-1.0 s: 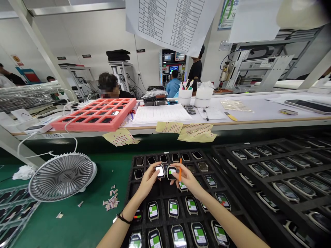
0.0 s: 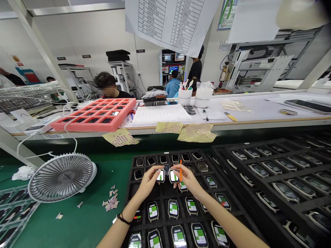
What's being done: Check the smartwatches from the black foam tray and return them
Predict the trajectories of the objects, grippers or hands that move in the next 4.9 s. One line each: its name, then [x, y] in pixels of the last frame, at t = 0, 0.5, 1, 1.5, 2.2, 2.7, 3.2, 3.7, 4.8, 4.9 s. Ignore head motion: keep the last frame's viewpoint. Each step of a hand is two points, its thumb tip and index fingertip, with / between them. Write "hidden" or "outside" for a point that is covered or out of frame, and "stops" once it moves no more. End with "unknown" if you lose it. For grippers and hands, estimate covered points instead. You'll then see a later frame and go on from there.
left hand: [161, 170]/[164, 168] [163, 173]/[164, 167] [161, 170]/[165, 169] [162, 172]/[164, 166] [164, 175]/[163, 164] [161, 171]/[165, 170] [160, 170]/[164, 167] [161, 170]/[164, 167] [165, 182]/[169, 170] [165, 184]/[170, 171]
right hand: [173, 171]/[172, 170] [171, 175]/[171, 168] [174, 170]/[172, 170] [171, 174]/[171, 169] [170, 179]/[170, 168] [173, 170]/[173, 171] [171, 173]/[172, 170] [174, 169]/[171, 169] [171, 174]/[167, 169] [170, 176]/[166, 170]

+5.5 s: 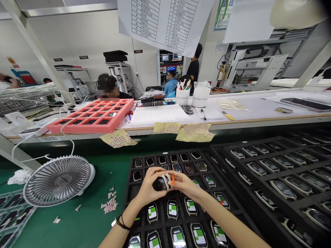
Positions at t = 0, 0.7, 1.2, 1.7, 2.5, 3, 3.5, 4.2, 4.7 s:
orange pen-like stick: [173, 180] [174, 183] [176, 184] [189, 170] [191, 176] [193, 176] [189, 178] stops
right hand: [169, 182]/[163, 174] [169, 186]/[163, 176] [168, 192]/[164, 180] [184, 165]/[175, 168] [189, 168]/[177, 178] [188, 167]/[176, 180] [185, 170]/[173, 183] [184, 170]/[173, 183] [186, 171]/[174, 178]

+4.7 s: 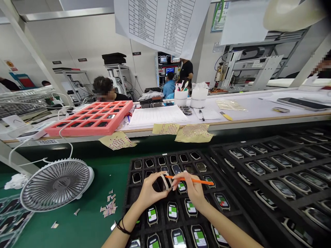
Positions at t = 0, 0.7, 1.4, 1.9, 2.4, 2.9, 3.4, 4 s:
silver smartwatch: [161, 183] [157, 177] [160, 175] [138, 187] [136, 196] stops
silver smartwatch: [168, 181] [170, 174] [169, 175] [152, 188] [149, 193] [151, 193] stops
orange pen-like stick: [189, 180] [184, 175] [183, 175] [167, 184] [160, 188] [195, 176] [200, 177] [204, 173]
purple smartwatch: [195, 185] [195, 185] [195, 185] [195, 185] [195, 185] [195, 185] [195, 185] [195, 176]
left hand: [166, 189]/[167, 173] [163, 180]/[162, 168] [160, 174]/[159, 165] [138, 186]/[141, 180] [136, 193]/[141, 189] [156, 189]/[156, 184] [174, 193]/[173, 188] [185, 181]/[183, 180]
right hand: [185, 172]/[173, 180] [173, 171]/[183, 177] [172, 172]/[183, 178] [154, 183]/[165, 187] [152, 191]/[158, 192] [190, 173]/[191, 179] [195, 174]/[192, 178] [195, 170]/[191, 172]

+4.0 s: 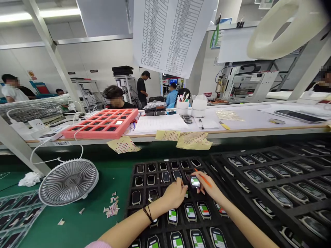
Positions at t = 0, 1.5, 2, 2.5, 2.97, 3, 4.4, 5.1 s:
orange pen-like stick: [203, 178] [186, 176] stops
silver smartwatch: [184, 191] [167, 177] stops
purple smartwatch: [195, 181] [176, 176] stops
left hand: [186, 185]/[184, 185] [169, 175]/[170, 170] [167, 173]/[169, 169] [164, 170]/[169, 169] [168, 174]/[170, 169] [168, 174]/[170, 169] [169, 176]/[170, 168] [170, 179]/[169, 168]
right hand: [195, 174]/[191, 177] [178, 176]/[176, 172] [178, 176]/[176, 173] [180, 174]/[177, 173] [179, 175]/[176, 172] [178, 175]/[176, 172] [178, 176]/[176, 172] [176, 180]/[176, 172]

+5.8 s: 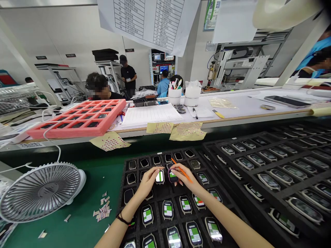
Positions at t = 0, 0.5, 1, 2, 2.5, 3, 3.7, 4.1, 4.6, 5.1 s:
left hand: [160, 169]/[164, 167] [164, 175]/[163, 164] [159, 170]/[164, 166] stops

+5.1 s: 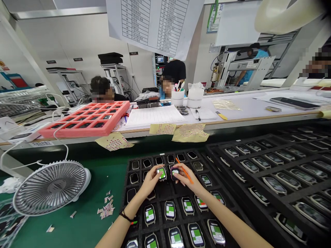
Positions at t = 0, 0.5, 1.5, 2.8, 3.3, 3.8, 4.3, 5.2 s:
orange pen-like stick: [185, 171] [185, 171] [184, 171] [182, 174] [182, 173] [183, 172] [180, 175] [183, 179]
silver smartwatch: [161, 174] [161, 173] [161, 171] [162, 173] [162, 172] [162, 173] [166, 179] [165, 181]
purple smartwatch: [175, 173] [175, 173] [175, 173] [172, 176] [172, 175] [174, 175] [173, 174] [171, 180]
left hand: [163, 171]/[165, 165] [163, 171]/[164, 165] [165, 174]/[164, 163] [164, 174]/[166, 165] [164, 174]/[164, 163] [161, 170]/[164, 164] [168, 184]/[173, 170] [169, 186]/[172, 173]
right hand: [174, 173]/[174, 169] [174, 173]/[174, 169] [175, 172]/[174, 169] [172, 175]/[170, 173] [173, 174]/[171, 170] [175, 171]/[173, 169] [171, 175]/[168, 171] [171, 182]/[167, 174]

